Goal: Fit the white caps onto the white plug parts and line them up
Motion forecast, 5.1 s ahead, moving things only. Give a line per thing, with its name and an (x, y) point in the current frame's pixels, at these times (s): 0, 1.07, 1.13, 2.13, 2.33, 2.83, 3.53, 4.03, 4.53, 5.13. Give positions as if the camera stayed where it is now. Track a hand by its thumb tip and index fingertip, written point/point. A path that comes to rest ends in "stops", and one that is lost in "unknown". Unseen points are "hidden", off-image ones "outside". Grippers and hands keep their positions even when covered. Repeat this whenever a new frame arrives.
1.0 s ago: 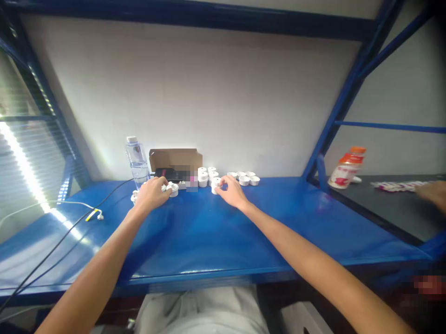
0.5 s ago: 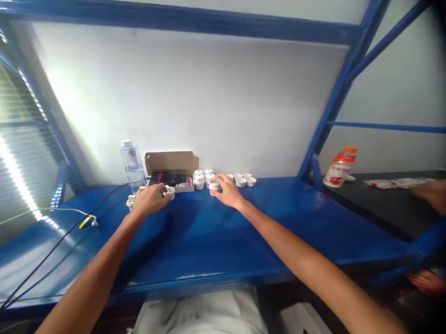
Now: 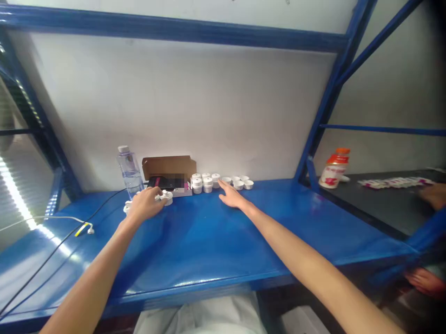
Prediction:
white round cap: (227, 180) hidden hidden (201, 203) (202, 204) (203, 199) (193, 204) (197, 202) stops
white plug part: (168, 198) (168, 198) (168, 198) (168, 198) (173, 198) (185, 202) (190, 210) (188, 204) (189, 199) (189, 200)
left hand: (165, 198)/(162, 196) (157, 203)/(165, 196) (155, 203)/(164, 196) (172, 206)/(174, 193) (173, 204)/(173, 196) (185, 205)/(184, 196) (199, 219)/(196, 197) (190, 198)/(191, 208) (188, 194)/(189, 203) (189, 193)/(191, 209)

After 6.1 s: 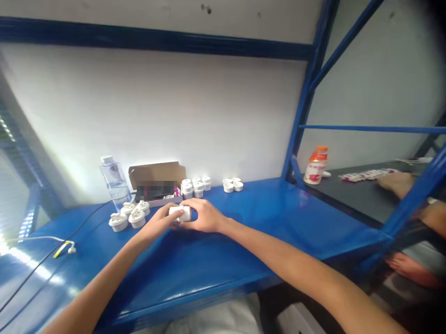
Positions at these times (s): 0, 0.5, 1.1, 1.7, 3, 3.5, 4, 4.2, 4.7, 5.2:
white round cap: (186, 213) (182, 204) (186, 210) (184, 210) (189, 210) (187, 208) (209, 189) stops
white plug part: (175, 213) (171, 206) (174, 211) (174, 211) (178, 211) (176, 210) (209, 197) (208, 195) stops
white round cap: (229, 187) (229, 187) (229, 187) (229, 187) (229, 187) (229, 187) (229, 187) (229, 187) (218, 197) (206, 207)
white plug part: (137, 218) (137, 218) (137, 218) (137, 218) (137, 218) (137, 218) (146, 219) (150, 219) (159, 220) hidden
left hand: (185, 210)/(185, 213) (183, 208)/(177, 201) (185, 216)/(181, 205) (181, 213)/(181, 205) (188, 217)/(187, 204) (185, 214)/(184, 205) (154, 205)/(152, 205) (152, 207)/(150, 207) (162, 216)/(164, 209) unknown
right hand: (181, 227)/(178, 207) (184, 216)/(182, 198) (186, 219)/(185, 208) (183, 222)/(182, 213) (189, 201)/(188, 219) (186, 205)/(188, 208) (210, 192)/(213, 187) (209, 198)/(210, 197) (221, 195)/(218, 188) (207, 200)/(206, 202)

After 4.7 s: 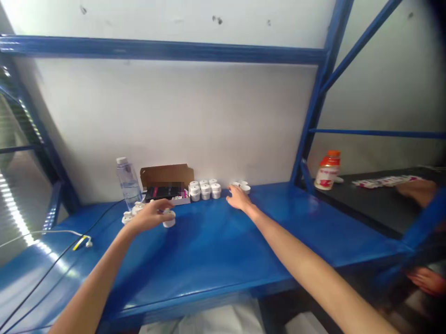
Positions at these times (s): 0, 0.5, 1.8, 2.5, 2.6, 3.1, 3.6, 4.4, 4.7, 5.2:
white round cap: (225, 199) (214, 209) (191, 207) (190, 208) (192, 209) (194, 212) (193, 212) (195, 211) (194, 206) (192, 208)
white plug part: (169, 219) hidden (182, 210) (182, 209) (183, 210) (184, 212) (184, 214) (186, 213) (185, 208) (183, 209)
right hand: (228, 197)/(225, 190) (215, 202)/(213, 204) (192, 213)/(191, 205) (192, 217)/(191, 208) (193, 209)/(194, 203) (192, 209)/(193, 207) (191, 224)/(187, 207) (190, 223)/(190, 205) (193, 209)/(192, 203) (193, 219)/(194, 202)

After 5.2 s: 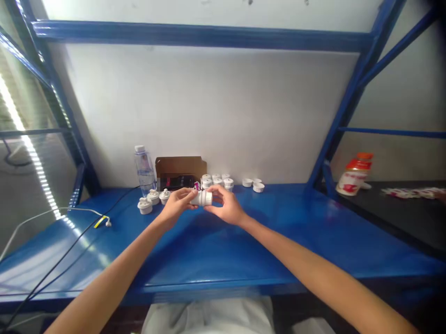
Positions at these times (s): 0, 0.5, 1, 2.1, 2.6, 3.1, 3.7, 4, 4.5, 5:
white round cap: (208, 198) (209, 200) (206, 200) (192, 210) (199, 208) (197, 210) (200, 206) (198, 210) (199, 210) (206, 202)
white plug part: (197, 199) (199, 200) (197, 206) hidden (188, 205) (192, 208) (194, 206) (192, 210) (192, 211) (197, 200)
left hand: (198, 191)/(199, 195) (206, 206)/(202, 194) (202, 197)/(200, 201) unknown
right hand: (206, 209)/(207, 193) (207, 196)/(206, 199) (205, 200)/(205, 199) (200, 221)/(188, 213) (199, 216)/(198, 202) (200, 219)/(192, 209) (199, 213)/(197, 201) (199, 218)/(194, 208) (203, 218)/(191, 210) (204, 202)/(201, 198)

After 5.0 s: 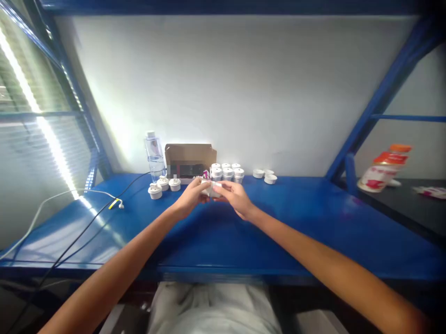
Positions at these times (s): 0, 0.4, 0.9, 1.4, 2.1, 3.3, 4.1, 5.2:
white round cap: (216, 189) (217, 184) (217, 184) (217, 183) (220, 187) (221, 185) (223, 191) (246, 166)
white plug part: (207, 187) (209, 184) (209, 183) (209, 183) (210, 186) (211, 184) (214, 193) (246, 173)
white plug part: (155, 191) (155, 191) (155, 191) (155, 191) (155, 191) (155, 191) (155, 191) (167, 193)
left hand: (212, 181)/(208, 187) (207, 176)/(208, 190) (209, 177)/(210, 186) (207, 173)/(210, 184) (215, 191)/(213, 181) (209, 180)/(209, 180) (218, 194)/(212, 186) (182, 184)/(178, 182)
right hand: (214, 189)/(210, 186) (217, 195)/(212, 182) (216, 193)/(213, 179) (219, 192)/(213, 181) (219, 182)/(215, 185) (220, 181)/(216, 183) (221, 185)/(218, 187) (249, 183)/(247, 173)

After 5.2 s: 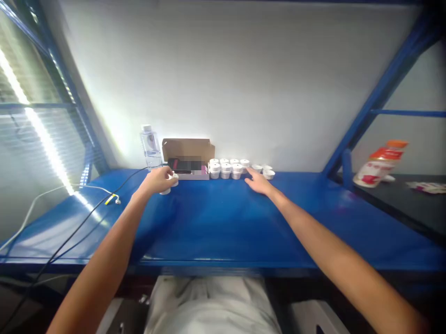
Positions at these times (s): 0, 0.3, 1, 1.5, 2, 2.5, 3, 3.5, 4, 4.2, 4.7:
white round cap: (257, 169) (254, 170) (209, 185) (213, 186) (214, 187) (217, 185) (217, 188) (215, 185) (248, 176) (250, 167) (248, 168)
white plug part: (164, 188) (190, 192) (215, 198) (218, 195) (216, 197) (208, 189) (207, 187) (205, 184) (246, 184) (249, 174) (247, 174)
left hand: (179, 180)/(175, 178) (190, 188)/(189, 179) (218, 203)/(217, 189) (219, 200)/(214, 190) (219, 198)/(214, 192) (216, 198)/(209, 186) (213, 193)/(212, 184) (212, 188)/(210, 182) (203, 191)/(203, 185) (196, 183)/(195, 180) (173, 182)/(170, 175)
right hand: (247, 179)/(245, 168) (249, 180)/(253, 168) (214, 179)/(212, 178) (220, 180)/(216, 181) (210, 193)/(211, 184) (216, 185)/(215, 183) (215, 180)/(212, 187) (215, 181)/(213, 182) (242, 176)/(244, 174) (249, 175)/(253, 172) (261, 177)/(259, 173)

